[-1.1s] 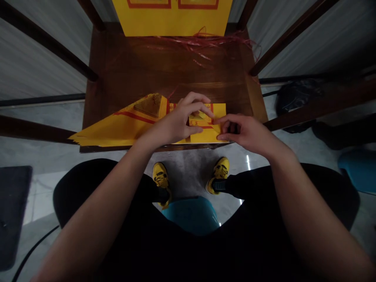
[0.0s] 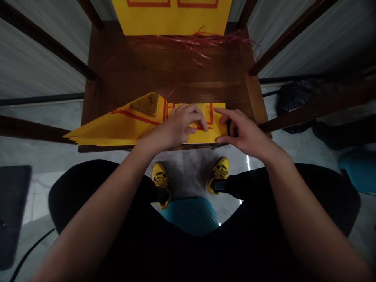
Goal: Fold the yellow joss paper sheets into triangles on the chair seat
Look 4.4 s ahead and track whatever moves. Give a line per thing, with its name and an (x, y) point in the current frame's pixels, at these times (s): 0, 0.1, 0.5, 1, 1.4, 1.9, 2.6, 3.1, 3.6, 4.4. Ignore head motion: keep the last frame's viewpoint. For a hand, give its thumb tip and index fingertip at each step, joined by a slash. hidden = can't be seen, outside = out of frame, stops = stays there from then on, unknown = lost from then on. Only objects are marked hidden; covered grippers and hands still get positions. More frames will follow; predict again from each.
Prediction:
left hand: (195, 127)/(205, 131) (193, 128)/(206, 131) (201, 133)/(215, 124) (205, 128)/(202, 102) (204, 127)/(200, 100) (194, 122)/(189, 99) (190, 125)/(194, 105) (156, 112)/(163, 119) (142, 121)/(139, 119) (143, 123)/(141, 125)
right hand: (215, 140)/(212, 110) (215, 139)/(214, 107) (215, 138)/(221, 99) (214, 140)/(220, 96) (201, 149)/(223, 96) (195, 156)/(202, 124) (199, 124)/(206, 131) (175, 109)/(177, 119) (153, 125)/(156, 104) (134, 143)/(142, 107)

